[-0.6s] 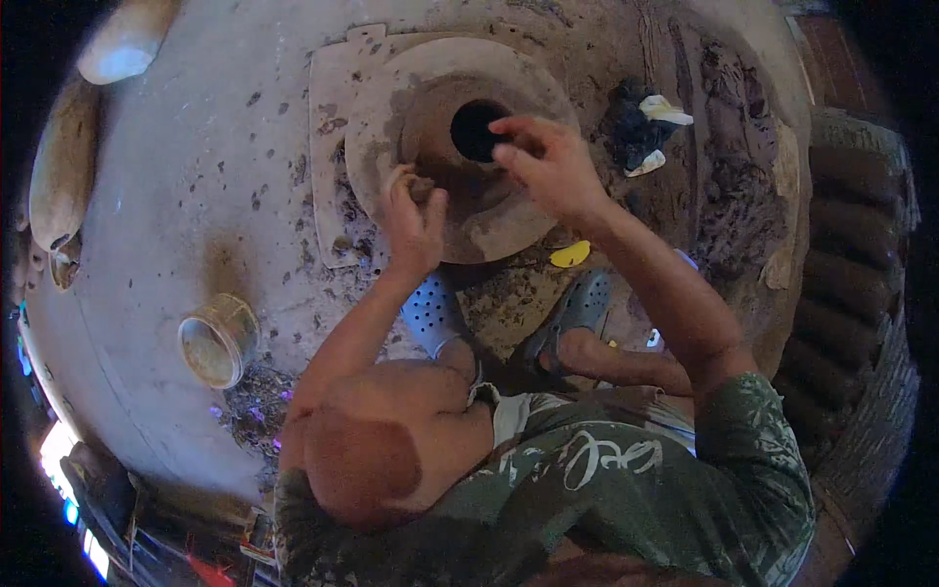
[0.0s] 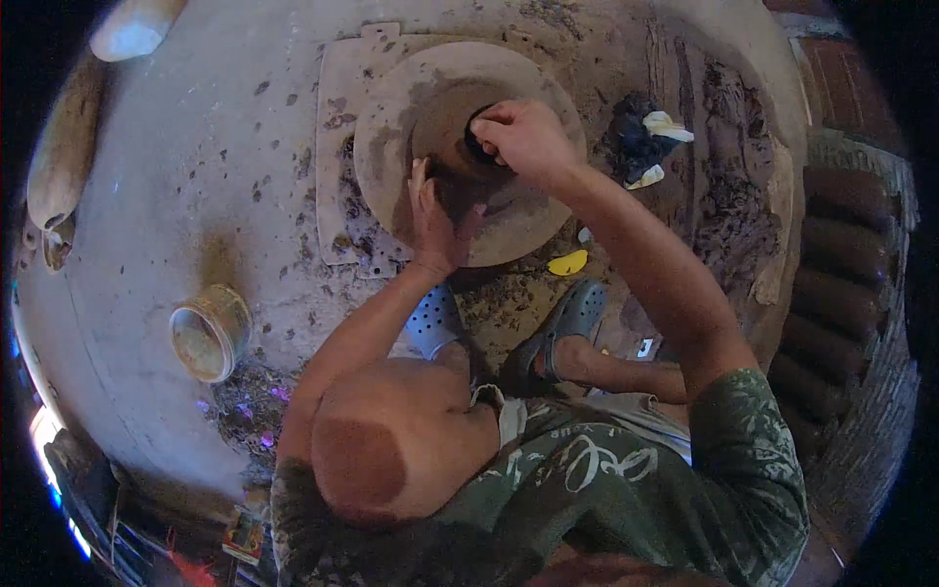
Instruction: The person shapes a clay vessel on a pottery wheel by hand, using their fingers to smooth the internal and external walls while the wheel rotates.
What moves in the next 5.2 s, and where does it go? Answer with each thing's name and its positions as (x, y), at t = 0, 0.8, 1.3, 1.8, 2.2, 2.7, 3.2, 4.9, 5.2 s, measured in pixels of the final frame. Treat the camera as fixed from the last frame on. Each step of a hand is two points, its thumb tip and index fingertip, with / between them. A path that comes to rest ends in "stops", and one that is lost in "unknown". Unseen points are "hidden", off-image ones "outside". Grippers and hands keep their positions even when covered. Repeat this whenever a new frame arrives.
left hand: (477, 203)/(434, 166) (453, 187)/(428, 143) (435, 164)/(410, 118) (479, 202)/(428, 161) (460, 191)/(432, 148) (431, 150)/(388, 109) (481, 207)/(437, 163) (417, 225)/(387, 209) (395, 199)/(384, 183)
right hand: (478, 128)/(482, 138) (463, 151)/(477, 146) (494, 163)/(500, 153) (469, 130)/(477, 125) (473, 151)/(485, 144) (510, 170)/(512, 159) (472, 145)/(482, 143) (489, 169)/(492, 161) (498, 170)/(501, 161)

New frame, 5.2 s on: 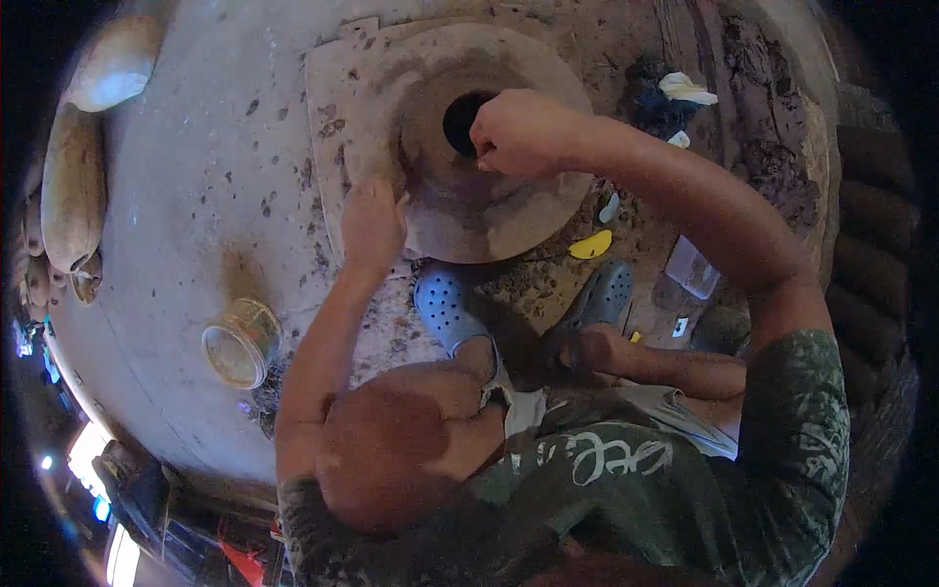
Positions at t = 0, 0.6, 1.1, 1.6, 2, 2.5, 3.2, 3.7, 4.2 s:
left hand: (399, 199)/(387, 184) (398, 161)/(385, 121) (381, 209)/(364, 200) (362, 553)/(374, 351) (692, 252)/(659, 250) (546, 176)/(536, 177) (544, 229)/(528, 216) (458, 208)/(410, 190) (504, 224)/(478, 205)
right hand: (494, 162)/(498, 151) (549, 131)/(545, 119) (705, 275)/(707, 258) (636, 378)/(663, 340) (665, 282)/(676, 248) (638, 222)/(635, 203) (604, 228)/(604, 213) (532, 203)/(540, 189) (466, 165)/(473, 154)

